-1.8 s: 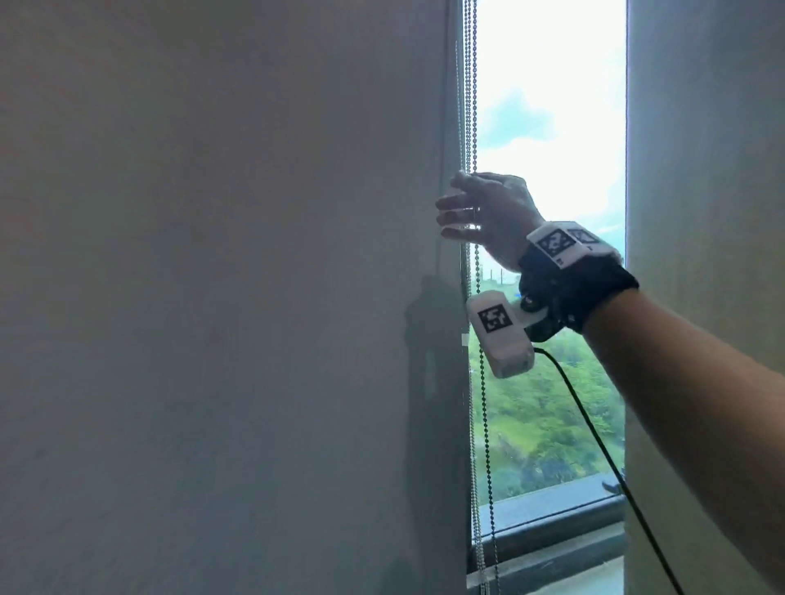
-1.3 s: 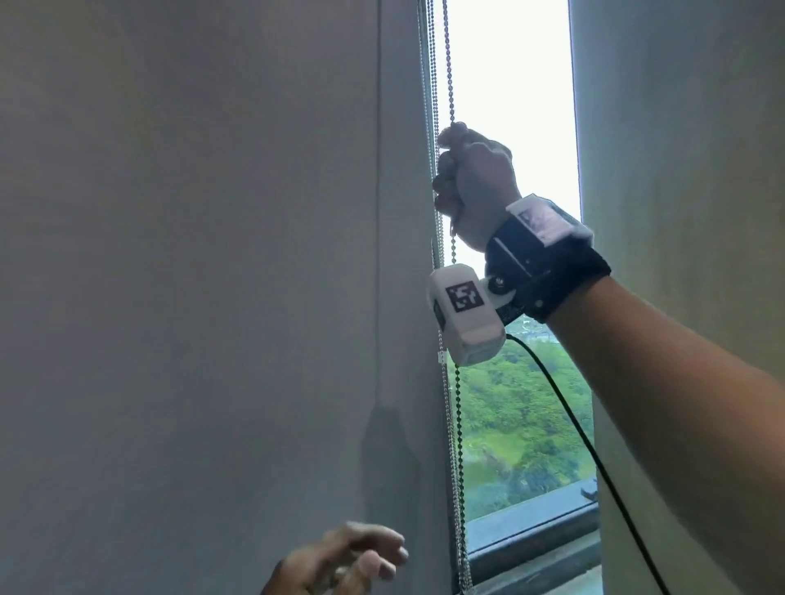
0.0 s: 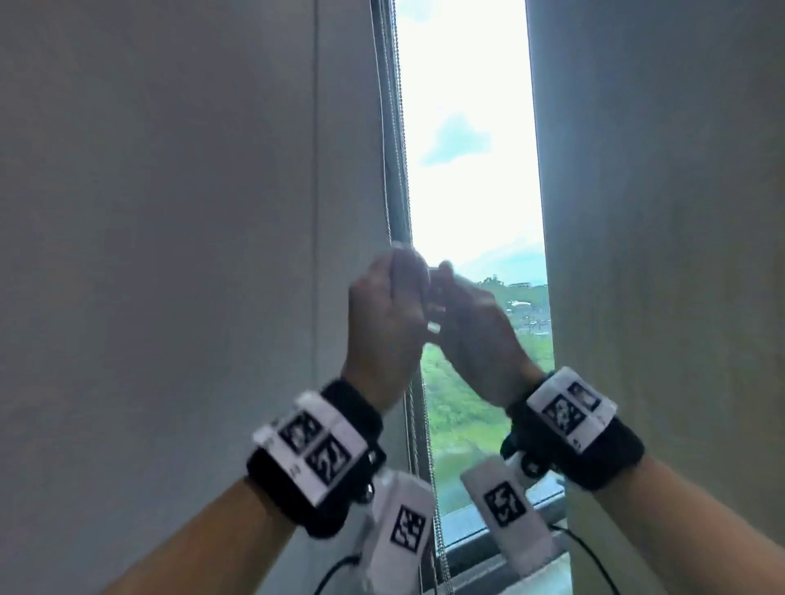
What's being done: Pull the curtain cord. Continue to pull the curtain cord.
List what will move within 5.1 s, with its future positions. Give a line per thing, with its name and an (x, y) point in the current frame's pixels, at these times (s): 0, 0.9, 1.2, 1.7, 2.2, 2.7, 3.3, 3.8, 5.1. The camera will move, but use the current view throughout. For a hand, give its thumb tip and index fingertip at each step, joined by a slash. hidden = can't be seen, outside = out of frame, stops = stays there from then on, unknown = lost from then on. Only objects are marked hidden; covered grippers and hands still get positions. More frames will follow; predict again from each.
beaded curtain cord: (406, 245) (412, 248) (399, 248) (425, 257) (425, 151) (403, 273) (416, 258) (418, 250) (411, 282)
gray roller blind: (196, 288) (203, 264) (185, 230) (168, 271) (168, 262) (166, 224) (172, 197) (179, 159) (179, 62)
left hand: (411, 250)/(429, 293) (381, 182)/(421, 208) (396, 115)/(416, 152) (440, 289)/(452, 308) (369, 201)/(399, 241) (393, 169)/(412, 192) (422, 362)/(440, 378) (396, 218)/(425, 244) (419, 317)/(425, 336)
right hand: (435, 269)/(397, 294) (408, 267)/(406, 300) (399, 309)/(375, 333) (441, 73)/(397, 100) (415, 156)/(398, 168) (413, 307)/(382, 330) (403, 157)/(383, 162) (409, 280)/(390, 273) (403, 208)/(399, 192)

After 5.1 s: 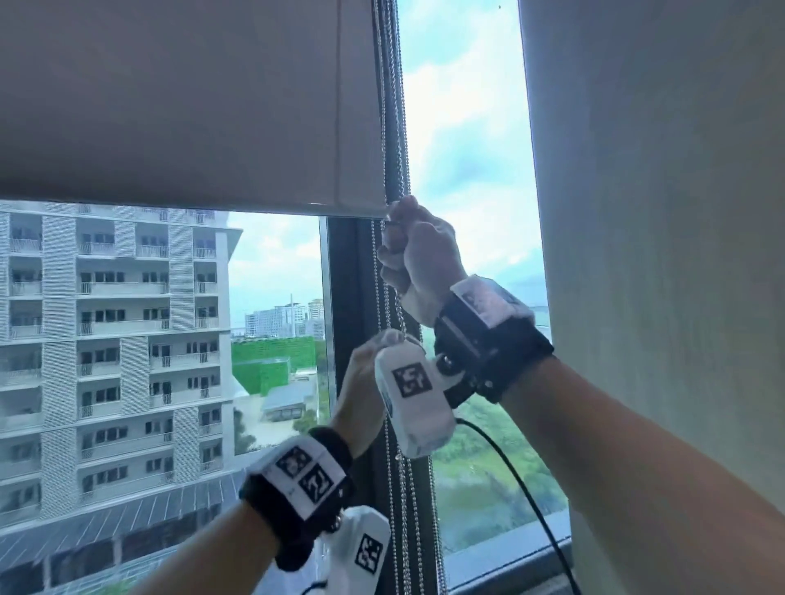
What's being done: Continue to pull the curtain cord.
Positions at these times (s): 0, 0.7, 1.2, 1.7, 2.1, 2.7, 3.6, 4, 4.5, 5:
beaded curtain cord: (404, 313) (389, 224) (415, 276) (393, 284) (403, 208) (405, 270) (404, 256) (406, 256) (381, 271) (388, 220)
gray roller blind: (193, 104) (170, 12) outside outside outside outside outside hidden hidden hidden
left hand: (412, 348)/(417, 368) (395, 278)/(408, 270) (445, 362)/(468, 365) (386, 199)/(424, 215) (415, 216)/(430, 238) (374, 280)/(403, 301) (412, 282)/(408, 320) (397, 323)/(433, 331) (378, 173)/(413, 185) (402, 233)/(422, 264)
right hand: (397, 239)/(391, 225) (415, 301)/(396, 331) (415, 194)/(398, 176) (387, 305)/(383, 329) (451, 211)/(415, 218) (411, 195)/(391, 176) (442, 178)/(419, 190) (413, 180)/(396, 156) (378, 301)/(354, 325) (391, 236)/(367, 245)

